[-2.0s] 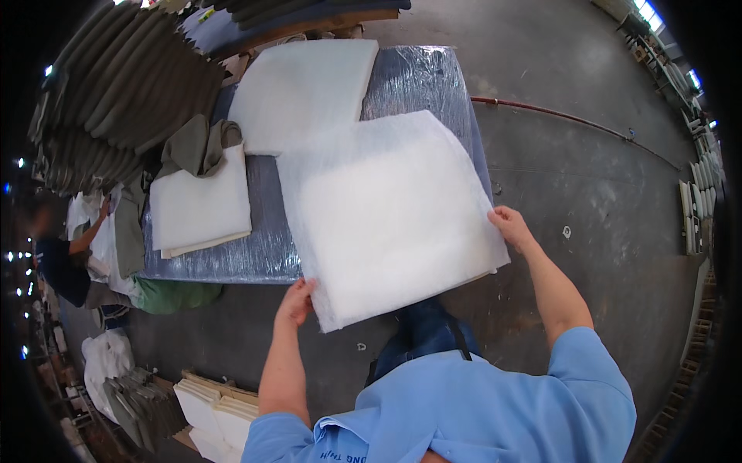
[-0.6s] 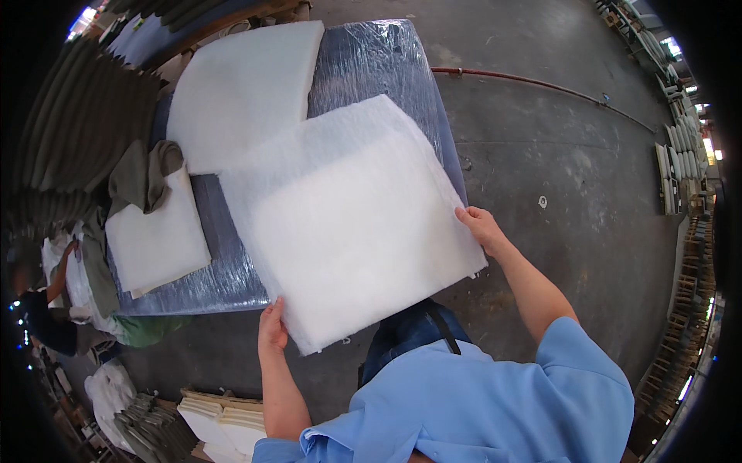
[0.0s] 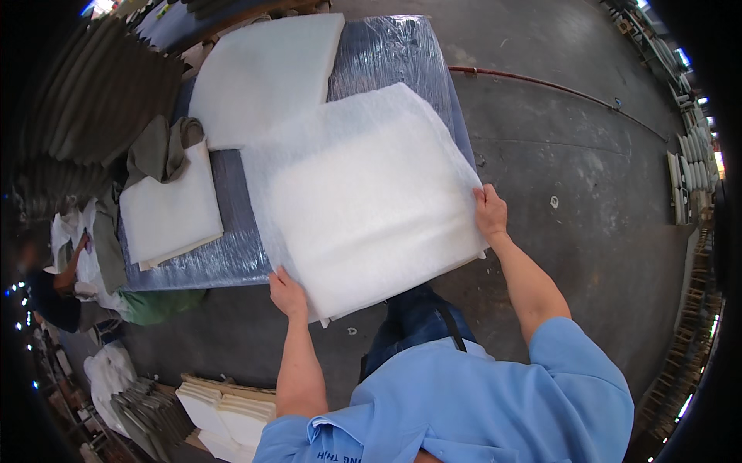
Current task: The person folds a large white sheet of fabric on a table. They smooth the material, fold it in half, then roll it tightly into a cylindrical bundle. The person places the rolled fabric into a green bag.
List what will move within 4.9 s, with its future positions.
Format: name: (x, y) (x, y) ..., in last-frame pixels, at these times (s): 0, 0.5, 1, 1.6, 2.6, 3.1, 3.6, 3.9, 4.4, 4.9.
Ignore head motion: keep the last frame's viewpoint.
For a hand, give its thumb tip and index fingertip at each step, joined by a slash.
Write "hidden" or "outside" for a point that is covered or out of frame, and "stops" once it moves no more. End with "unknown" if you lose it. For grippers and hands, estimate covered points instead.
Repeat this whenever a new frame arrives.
left hand: (280, 266)/(283, 275) (283, 264)/(288, 269) (283, 282)/(298, 286) (298, 278)/(305, 275) (264, 233)/(272, 239) (251, 198)/(264, 207) (244, 201)/(252, 213) (250, 201)/(255, 212) (258, 174)/(266, 187) (243, 188)/(249, 199)
right hand: (475, 185)/(481, 193) (467, 186)/(473, 196) (479, 197)/(484, 212) (473, 193)/(478, 204) (458, 153)/(462, 166) (431, 119)/(437, 135) (442, 115)/(449, 131) (443, 116)/(444, 132) (413, 99)/(418, 110) (432, 97)/(436, 112)

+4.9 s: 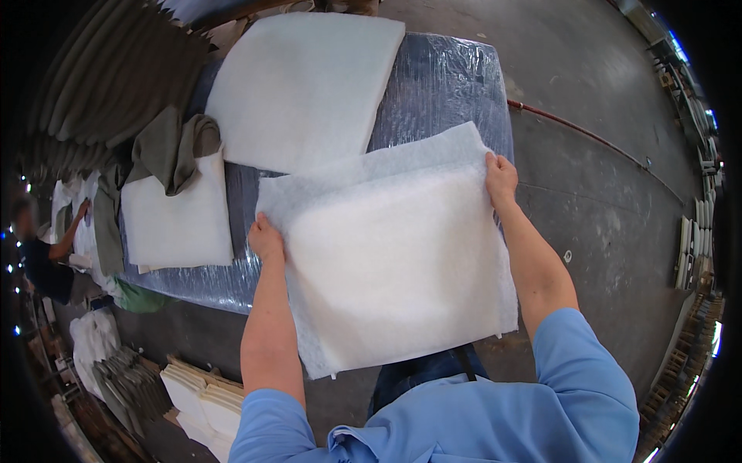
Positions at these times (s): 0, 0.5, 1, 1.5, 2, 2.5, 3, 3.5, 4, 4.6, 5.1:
left hand: (260, 209)/(265, 220) (259, 218)/(278, 228) (268, 220)/(280, 231) (281, 237)/(289, 241) (281, 264)/(291, 269) (296, 309)/(307, 306) (264, 280)/(284, 282) (268, 223)/(275, 225) (265, 233)/(272, 235) (259, 208)/(264, 215) (280, 248)/(290, 253)
right hand: (488, 151)/(488, 168) (495, 159)/(476, 176) (494, 168)/(489, 182) (494, 187)/(493, 200) (500, 215)/(498, 227) (500, 260)/(498, 271) (520, 222)/(509, 237) (481, 167)/(477, 181) (487, 174)/(486, 191) (483, 151)/(483, 162) (488, 203)/(480, 212)

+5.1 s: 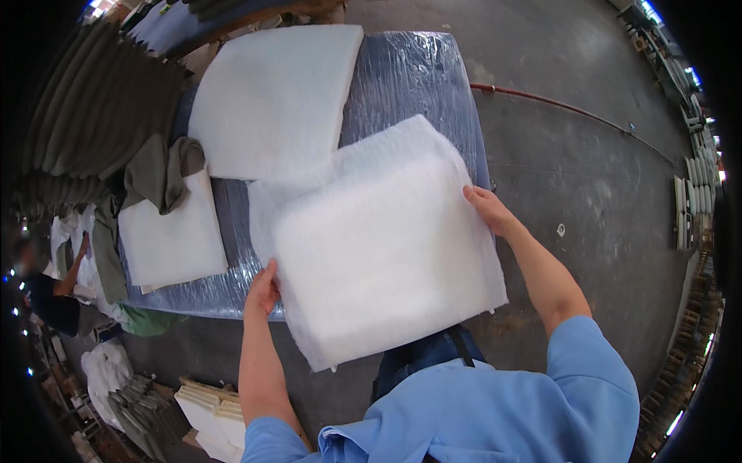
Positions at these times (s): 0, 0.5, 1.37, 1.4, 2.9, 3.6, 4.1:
left hand: (269, 253)/(280, 257) (285, 300)/(296, 298) (295, 308)/(299, 312) (295, 308)/(299, 312) (321, 315)/(327, 314) (311, 321)/(322, 319) (295, 296)/(294, 289)
right hand: (461, 182)/(457, 192) (487, 228)/(481, 236) (492, 240)/(494, 247) (490, 240)/(492, 247) (460, 259)/(473, 262) (472, 250)/(480, 252) (475, 200)/(476, 196)

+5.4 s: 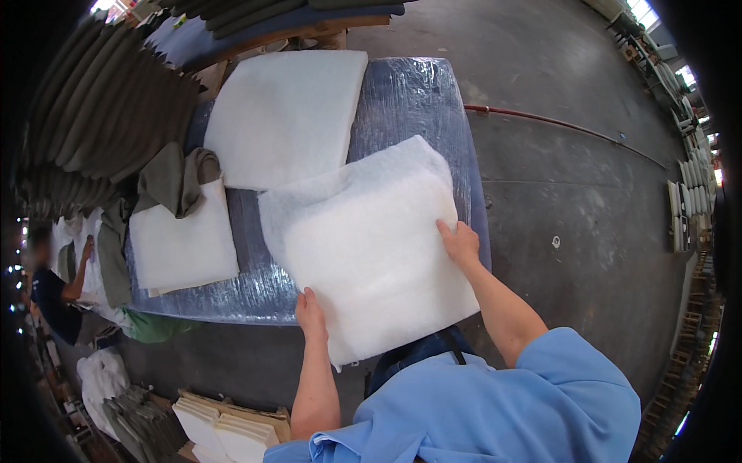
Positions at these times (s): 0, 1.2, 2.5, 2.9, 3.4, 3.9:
left hand: (308, 286)/(312, 289) (281, 265)/(294, 268) (284, 239)/(293, 252) (287, 233)/(297, 246) (288, 232)/(275, 237) (319, 314)/(333, 318)
right hand: (438, 221)/(453, 229) (437, 189)/(437, 197) (428, 172)/(428, 186) (423, 163)/(431, 183) (433, 157)/(438, 175) (456, 211)/(452, 222)

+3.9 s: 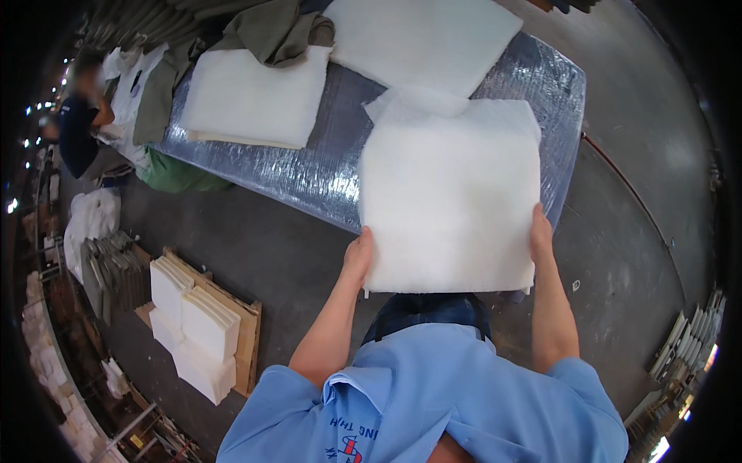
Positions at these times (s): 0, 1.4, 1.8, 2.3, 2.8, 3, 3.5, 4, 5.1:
white batting sheet with foam pad: (450, 194) (450, 194) (449, 202) (447, 197) (455, 192) (453, 192) (459, 189) (451, 202) (358, 206)
left hand: (366, 227)/(373, 237) (355, 240)/(372, 242) (355, 226)/(347, 218) (363, 176)/(356, 185) (433, 184)/(430, 152) (420, 155)/(415, 132) (397, 127)/(394, 123) (357, 173)/(359, 185) (372, 214)/(389, 195)
right hand: (537, 202)/(525, 210) (537, 244)/(523, 255) (550, 229)/(539, 235) (530, 200)/(523, 210) (449, 192)/(452, 160) (467, 157)/(473, 135) (487, 143)/(494, 127) (522, 184)/(522, 181) (444, 323)/(452, 291)

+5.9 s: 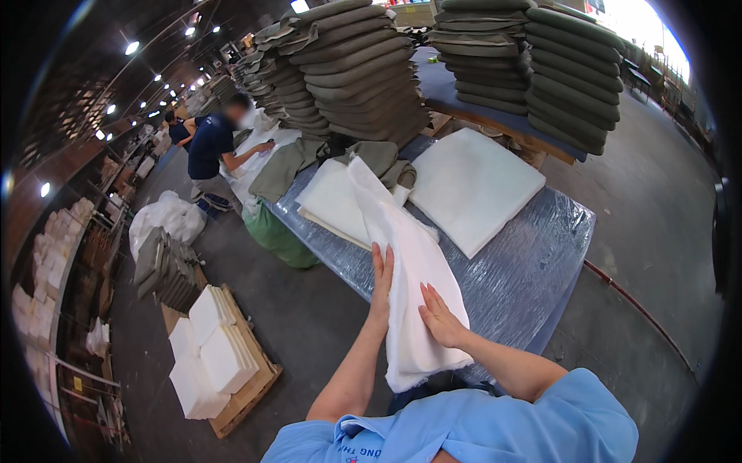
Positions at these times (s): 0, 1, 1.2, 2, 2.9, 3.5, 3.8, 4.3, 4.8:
white batting sheet with foam pad: (412, 278) (404, 296) (406, 301) (402, 302) (409, 297) (407, 295) (414, 293) (415, 293) (409, 295)
left hand: (405, 271)/(391, 243) (363, 278)/(386, 272) (380, 280)/(375, 267) (379, 294)/(352, 278) (399, 330)/(373, 304) (395, 291)/(367, 268) (401, 290)/(368, 262) (400, 275)/(363, 256) (396, 288)/(359, 262)
right hand: (420, 305)/(422, 284) (396, 265)/(390, 274) (401, 268)/(393, 276) (400, 297)/(409, 304) (407, 315)/(410, 307) (409, 311)/(413, 312) (404, 268)/(404, 275) (403, 275)/(412, 284) (401, 282)/(410, 289)

